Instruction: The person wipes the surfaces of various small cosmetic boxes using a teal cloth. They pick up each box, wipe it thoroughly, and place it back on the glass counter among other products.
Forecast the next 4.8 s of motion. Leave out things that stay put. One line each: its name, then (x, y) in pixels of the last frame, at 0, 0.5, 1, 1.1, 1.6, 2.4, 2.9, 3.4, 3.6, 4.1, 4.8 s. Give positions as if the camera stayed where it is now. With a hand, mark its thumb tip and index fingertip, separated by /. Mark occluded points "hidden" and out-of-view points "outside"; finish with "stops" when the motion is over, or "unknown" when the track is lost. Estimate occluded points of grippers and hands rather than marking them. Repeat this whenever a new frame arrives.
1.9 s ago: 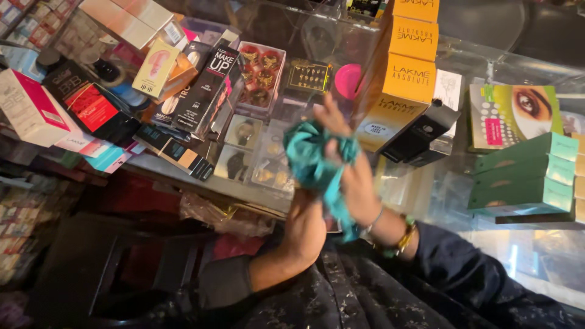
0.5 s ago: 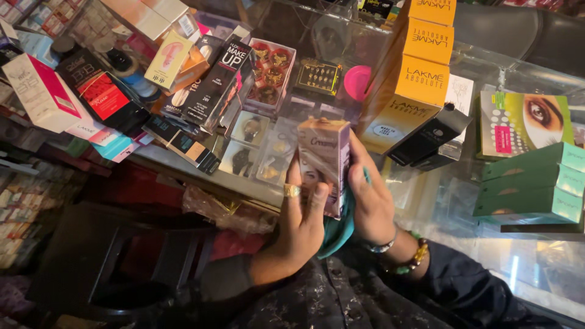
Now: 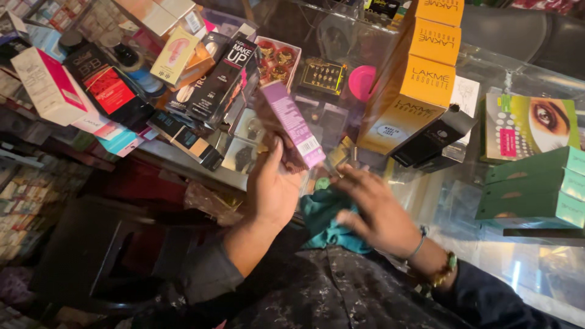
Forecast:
teal cloth: (329, 219) (359, 176) (345, 227) (372, 232) (387, 235) (367, 220) (339, 202) (352, 160) (348, 166) (379, 147) (276, 199)
purple and pink cream box: (289, 126) (336, 220) (368, 160) (377, 172) (413, 168) (425, 164) stops
black MAKE UP box: (225, 80) (225, 80) (225, 80) (225, 80) (225, 80) (225, 80) (247, 81) (331, 139) (330, 152) (295, 155) (298, 135)
left hand: (272, 141)/(287, 128) (330, 181)/(344, 155) (358, 194)/(352, 150) (374, 201)/(359, 158) (417, 193)/(385, 146) (289, 138)/(270, 122) (243, 111)/(218, 81) (317, 198)/(300, 158) (309, 190)/(313, 159) (299, 186)/(300, 161) (289, 185)/(301, 176)
right hand: (342, 219)/(339, 184) (363, 206)/(386, 163) (369, 237)/(363, 220) (390, 236)/(384, 223) (397, 227)/(390, 214) (377, 211)/(365, 200) (352, 190)/(340, 181) (331, 156)/(329, 136) (341, 158)/(333, 140) (390, 150)/(394, 133) (300, 213)/(274, 198)

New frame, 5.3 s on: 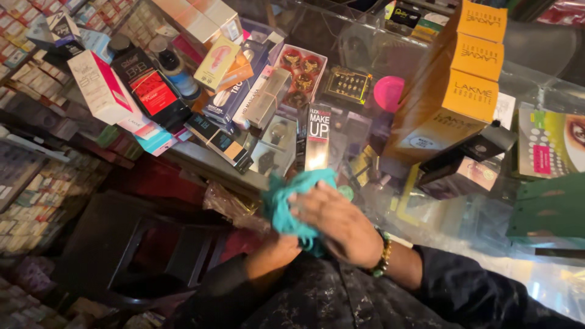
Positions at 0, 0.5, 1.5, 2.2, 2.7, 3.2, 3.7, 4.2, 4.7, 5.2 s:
teal cloth: (291, 206) (295, 201) (284, 228) (318, 169) (337, 178) (288, 222) (287, 219) (290, 218) (408, 157) (369, 223)
black MAKE UP box: (317, 142) (320, 129) (336, 155) (318, 219) (313, 220) (325, 147) (336, 143) (341, 144) (324, 168) (345, 159)
left hand: (296, 178)/(315, 171) (289, 184)/(315, 179) (304, 195)/(330, 191) (301, 196)/(329, 195) (306, 197)/(316, 175) (313, 191)/(331, 183) (306, 185)/(326, 179) (310, 186)/(332, 175) (311, 196)/(319, 164) (334, 163)/(328, 121)
right hand: (321, 220)/(292, 206) (332, 204)/(313, 190) (306, 243)/(285, 228) (339, 176)/(326, 152) (353, 197)/(344, 176) (327, 239)/(304, 228) (321, 245)/(295, 226) (330, 238)/(299, 220) (433, 150)/(425, 139) (343, 209)/(336, 181)

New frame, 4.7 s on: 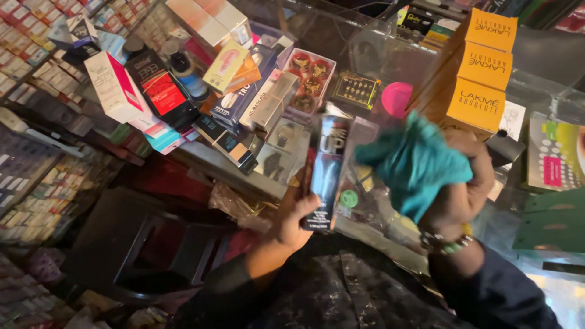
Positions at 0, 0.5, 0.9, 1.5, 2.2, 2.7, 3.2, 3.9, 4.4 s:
teal cloth: (413, 164) (372, 229) (372, 234) (379, 234) (363, 217) (352, 131) (341, 136) (351, 149) (326, 154)
black MAKE UP box: (327, 172) (349, 164) (345, 173) (350, 170) (313, 150) (351, 203) (343, 195) (332, 171) (329, 199)
left hand: (314, 199)/(324, 168) (337, 168)/(333, 126) (327, 132)/(329, 118) (336, 169)/(317, 104) (305, 153)/(317, 140) (330, 190)/(349, 178) (323, 181)/(340, 174) (324, 171)/(339, 161) (316, 180)/(336, 176)
right hand: (439, 158)/(430, 146) (346, 214)/(340, 185) (344, 222)/(341, 192) (350, 222)/(343, 194) (356, 187)/(354, 172) (347, 113)/(343, 92) (346, 122)/(337, 99) (345, 179)/(363, 135) (329, 163)/(335, 118)

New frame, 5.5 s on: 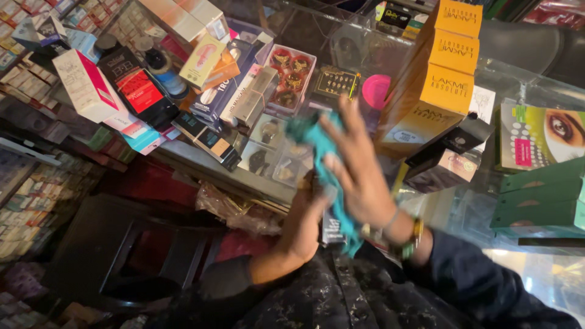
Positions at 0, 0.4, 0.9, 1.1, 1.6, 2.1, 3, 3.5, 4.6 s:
teal cloth: (324, 169) (316, 196) (338, 210) (354, 229) (381, 235) (379, 227) (349, 206) (352, 205) (352, 231)
black MAKE UP box: (329, 215) (286, 150) (324, 150) (373, 157) (409, 155) (407, 149) (417, 148) stops
slim silver box: (255, 95) (255, 95) (255, 95) (255, 95) (255, 95) (255, 95) (270, 87) (279, 89) (338, 172)
left hand: (325, 183)/(335, 162) (299, 178)/(299, 153) (325, 178)/(309, 143) (361, 196)/(355, 163) (384, 177)/(379, 145) (369, 180)/(364, 158) (264, 117)/(254, 87) (278, 123)/(264, 99) (314, 187)/(311, 179)
right hand: (325, 157)/(327, 113) (325, 208)/(318, 182) (341, 208)/(330, 188) (366, 203)/(353, 196) (394, 222)/(386, 219) (385, 216)/(378, 213) (350, 200)/(343, 194) (357, 196)/(347, 191) (341, 195)/(321, 196)

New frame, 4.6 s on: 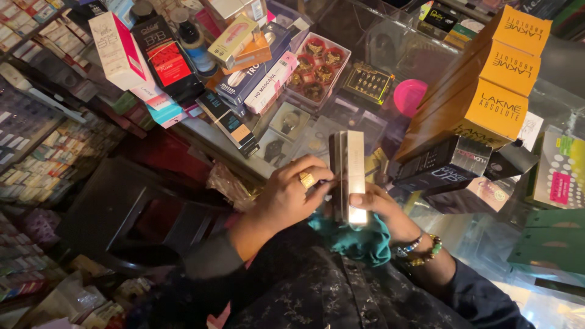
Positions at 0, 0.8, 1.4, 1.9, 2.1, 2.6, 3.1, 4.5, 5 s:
teal cloth: (358, 238) (369, 250) (359, 227) (345, 217) (341, 218) (373, 206) (374, 126) (331, 204) (318, 154)
slim silver box: (356, 177) (358, 189) (354, 166) (338, 138) (336, 136) (322, 136) (350, 216) (299, 148) (310, 198)
slim maroon box: (336, 178) (339, 190) (345, 155) (342, 156) (340, 157) (333, 158) (333, 158) (333, 158) hidden
slim gold box: (344, 174) hidden hidden hidden hidden hidden (309, 139) stops
left hand: (327, 187)/(325, 179) (327, 159)/(321, 156) (311, 111)/(313, 105) (337, 159)/(322, 155) (331, 151)/(317, 139) (302, 127)/(318, 145) (348, 195)/(353, 158) (315, 162)/(314, 131) (303, 131)/(321, 100)
right hand: (353, 199)/(332, 196) (359, 213)/(339, 210) (349, 190)/(342, 190) (324, 186)/(331, 172) (321, 183)/(330, 165) (405, 187)/(396, 165) (373, 148)/(385, 116) (341, 177)/(331, 179) (340, 187)/(341, 145)

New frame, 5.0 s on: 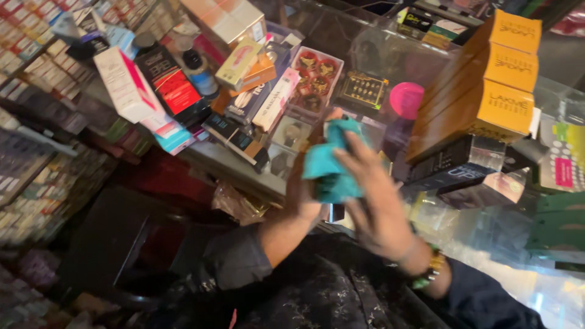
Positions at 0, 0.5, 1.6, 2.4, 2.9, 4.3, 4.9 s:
teal cloth: (331, 164) (341, 176) (339, 194) (352, 156) (374, 157) (393, 180) (372, 168)
slim silver box: (335, 210) hidden (328, 131) hidden hidden hidden hidden
left hand: (313, 144)/(326, 111) (330, 153)/(347, 138) (305, 140)/(324, 106) (339, 182)/(350, 143) (358, 172)/(357, 135) (388, 192)/(395, 193) (370, 192)/(368, 166)
right hand: (355, 194)/(354, 153) (350, 176)/(347, 142) (333, 205)/(346, 147) (355, 162)/(363, 120) (378, 176)/(377, 142) (408, 168)/(411, 153) (370, 178)/(381, 128)

